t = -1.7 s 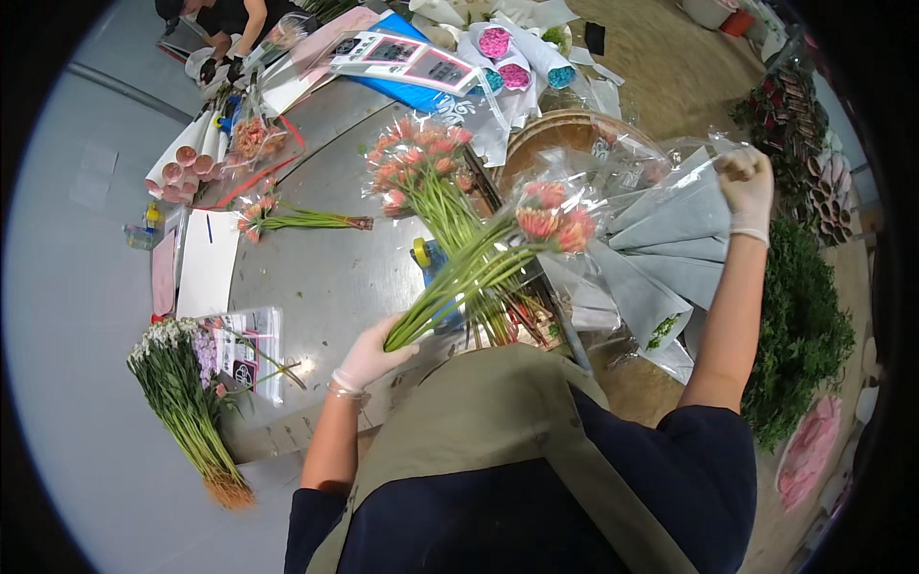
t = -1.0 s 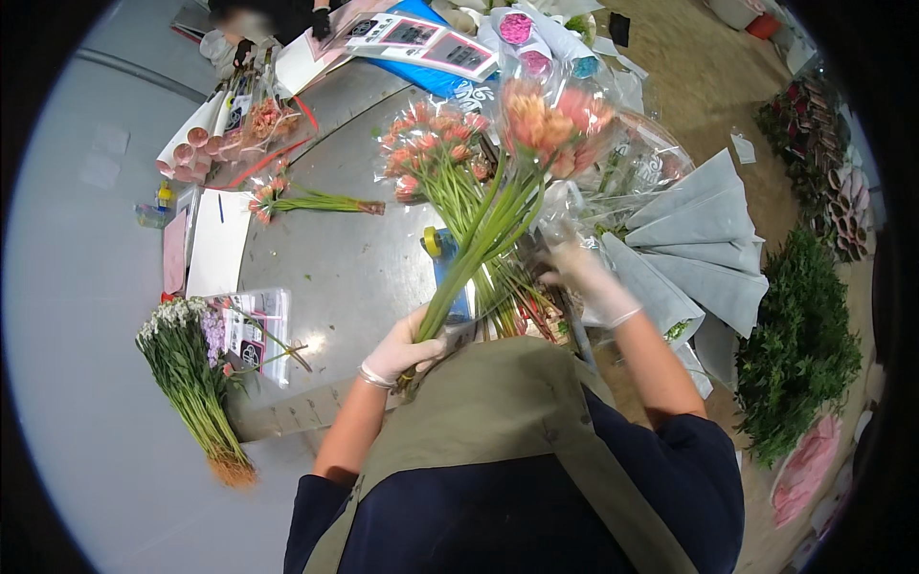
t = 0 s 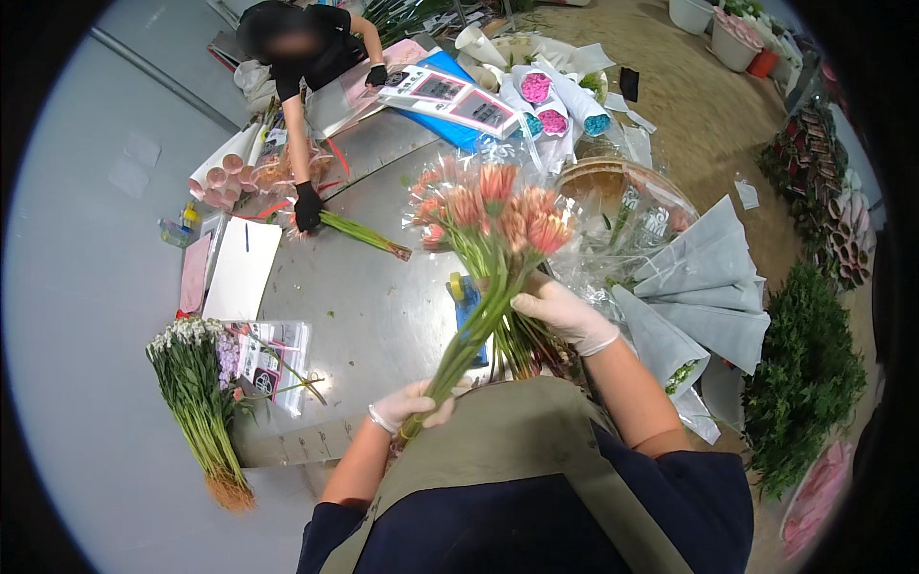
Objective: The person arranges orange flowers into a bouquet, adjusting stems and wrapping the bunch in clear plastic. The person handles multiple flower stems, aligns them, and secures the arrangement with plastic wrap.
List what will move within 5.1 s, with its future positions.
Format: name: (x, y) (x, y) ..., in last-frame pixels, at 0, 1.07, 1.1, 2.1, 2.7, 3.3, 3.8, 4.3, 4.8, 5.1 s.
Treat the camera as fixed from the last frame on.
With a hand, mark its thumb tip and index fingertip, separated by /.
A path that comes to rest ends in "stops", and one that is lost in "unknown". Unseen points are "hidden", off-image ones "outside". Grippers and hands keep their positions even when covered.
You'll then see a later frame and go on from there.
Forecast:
bunch of orange gerberas: (491, 287) (474, 316) (474, 316) (489, 315) (469, 311) (477, 323) (490, 307) (446, 319) (459, 344) (460, 348)
left hand: (435, 401)/(467, 380) (432, 352)/(443, 347) (432, 353)/(443, 347) (473, 376)/(443, 328) (436, 347)/(413, 314) (433, 338)/(403, 303) (483, 369)/(449, 298) (442, 315)/(468, 315) (435, 349)/(489, 353) (430, 360)/(482, 356)
right hand: (511, 298)/(495, 268) (500, 337)/(486, 333) (501, 337)/(486, 334) (490, 352)/(479, 343) (497, 360)/(475, 344) (500, 360)/(477, 349) (490, 353)/(495, 345) (507, 335)/(488, 291) (529, 321)/(531, 259) (535, 314)/(531, 263)

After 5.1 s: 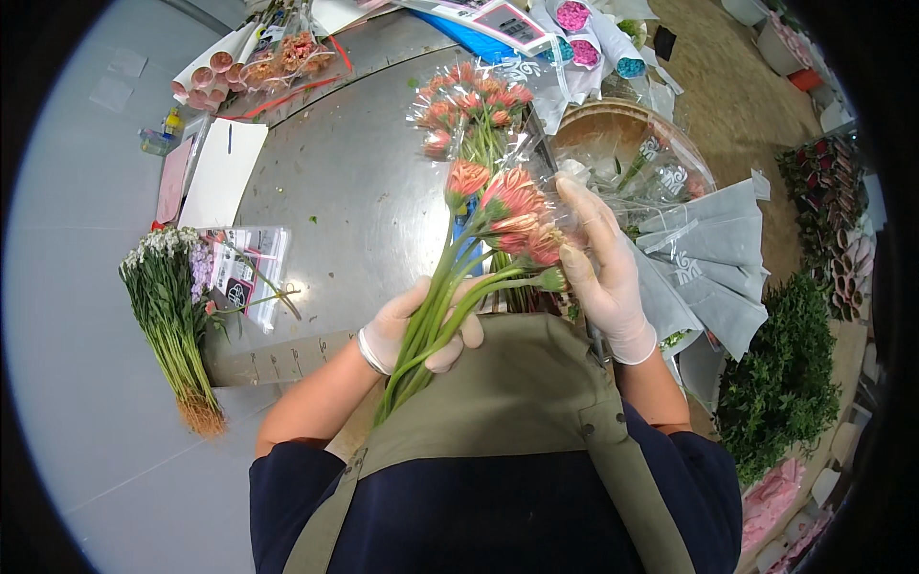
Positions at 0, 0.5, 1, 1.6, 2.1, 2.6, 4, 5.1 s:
bunch of orange gerberas: (462, 273) (473, 280) (468, 276) (468, 270) (469, 268) (490, 282) (480, 279) (484, 270)
left hand: (427, 283)/(486, 284) (439, 311)/(482, 310) (456, 319)/(469, 309) (439, 267)/(456, 265) (420, 255)/(438, 252) (439, 275)/(439, 258) (439, 265)/(462, 254) (456, 249)/(477, 244)
right hand: (565, 248)/(568, 187) (582, 236)/(565, 201) (647, 224)/(642, 206) (502, 263)/(466, 258) (529, 288)/(476, 259) (486, 299)/(461, 266) (479, 291)/(463, 296) (521, 285)/(521, 254)

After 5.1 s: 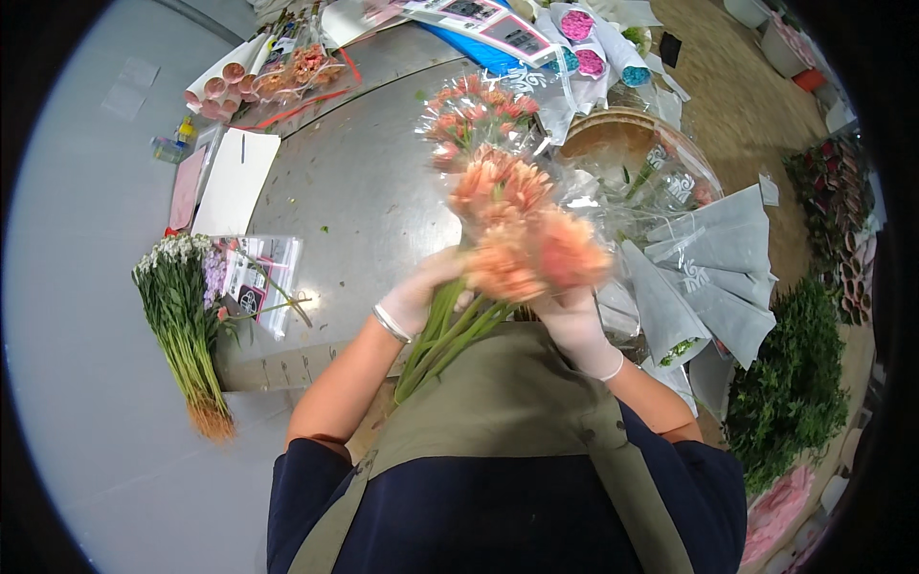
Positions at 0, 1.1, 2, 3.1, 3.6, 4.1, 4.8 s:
bunch of orange gerberas: (488, 280) (472, 277) (472, 275) (463, 283) (459, 288) (462, 279) (428, 293)
left hand: (460, 259)/(482, 254) (466, 279)/(483, 311) (460, 257)/(467, 265) (445, 289)/(466, 273) (462, 298)/(476, 274) (464, 285)/(477, 276) (416, 301)/(440, 279)
right hand: (525, 293)/(524, 264) (503, 299)/(499, 292) (481, 310)/(466, 296) (490, 316)/(471, 264) (489, 323)/(464, 264) (468, 273)/(470, 258) (427, 288)/(428, 282)

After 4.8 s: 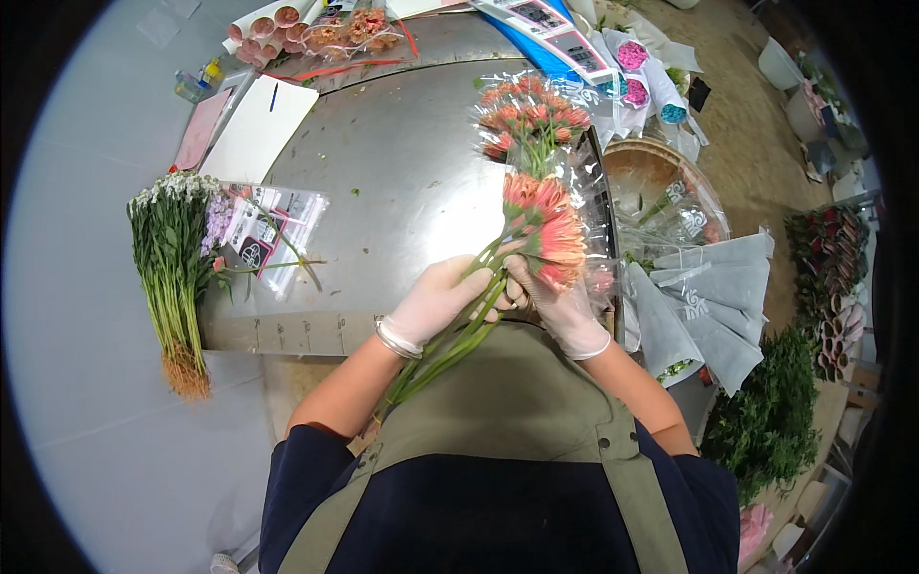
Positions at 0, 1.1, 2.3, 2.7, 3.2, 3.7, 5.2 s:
bunch of orange gerberas: (500, 265) (353, 297) (281, 266) (267, 260) (304, 265) (324, 264) (300, 272)
left hand: (490, 271)/(507, 256) (329, 320)/(332, 326) (261, 275)/(275, 281) (246, 269)/(264, 271) (262, 262)/(278, 266) (320, 298)/(315, 248) (288, 301)/(324, 295)
right hand: (505, 260)/(501, 255) (389, 295)/(393, 292) unknown

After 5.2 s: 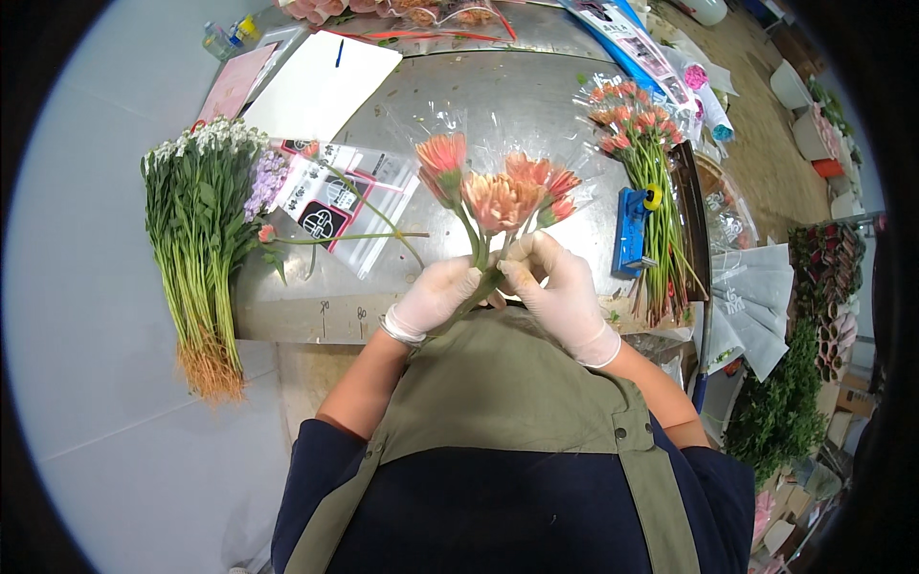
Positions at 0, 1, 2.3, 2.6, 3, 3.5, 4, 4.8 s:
bunch of orange gerberas: (491, 237) (493, 239) (485, 238) (440, 226) (448, 237) (466, 250) stops
single orange gerbera stem: hidden hidden (713, 246) (816, 268) hidden hidden hidden hidden
left hand: (478, 271)/(503, 268) (480, 279)/(487, 275) (491, 282)/(507, 271) (452, 268)/(477, 247) (460, 299)/(488, 274) (462, 302)/(490, 288) (460, 300)/(488, 263) (457, 310)/(475, 280)
right hand: (507, 268)/(515, 264) (490, 273)/(495, 258) (720, 202)/(713, 207) unknown

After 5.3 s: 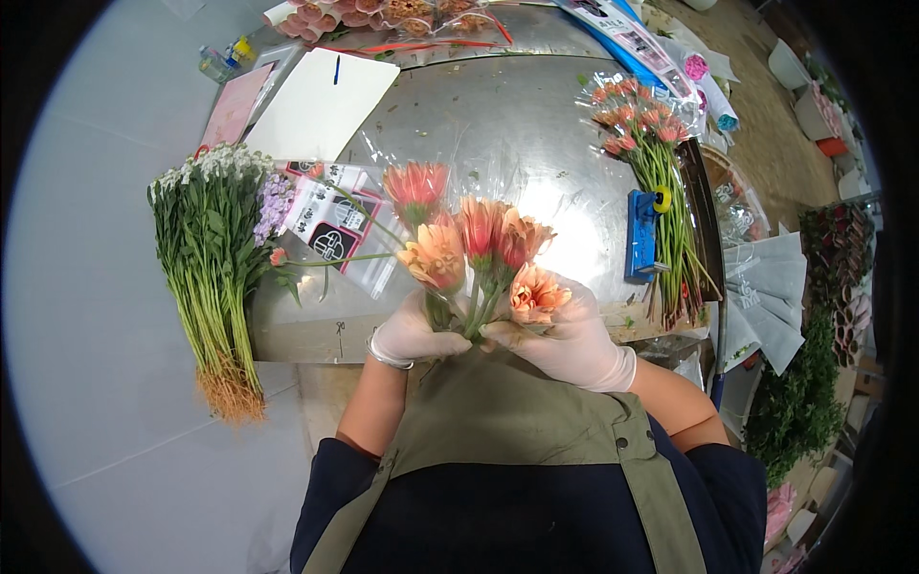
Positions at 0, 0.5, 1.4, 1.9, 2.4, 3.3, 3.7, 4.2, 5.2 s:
bunch of orange gerberas: (471, 280) (473, 285) (479, 281) (486, 270) (498, 283) (522, 294) (522, 286) (529, 240) (505, 213)
left hand: (464, 349)/(469, 263) (467, 351)/(482, 297) (475, 347)/(489, 308) (499, 327)/(501, 297) (500, 323)/(509, 300) (502, 293)/(501, 274) (508, 282)/(510, 260) (517, 250)/(516, 230) (524, 228)/(525, 174)
right hand: (493, 338)/(492, 316) (491, 327)/(488, 281) (508, 316)/(496, 282) (525, 302)/(519, 289) (534, 302)/(535, 260) (554, 298)/(549, 268) (561, 298)/(552, 276) (522, 284)/(534, 252) (558, 219)/(569, 193)

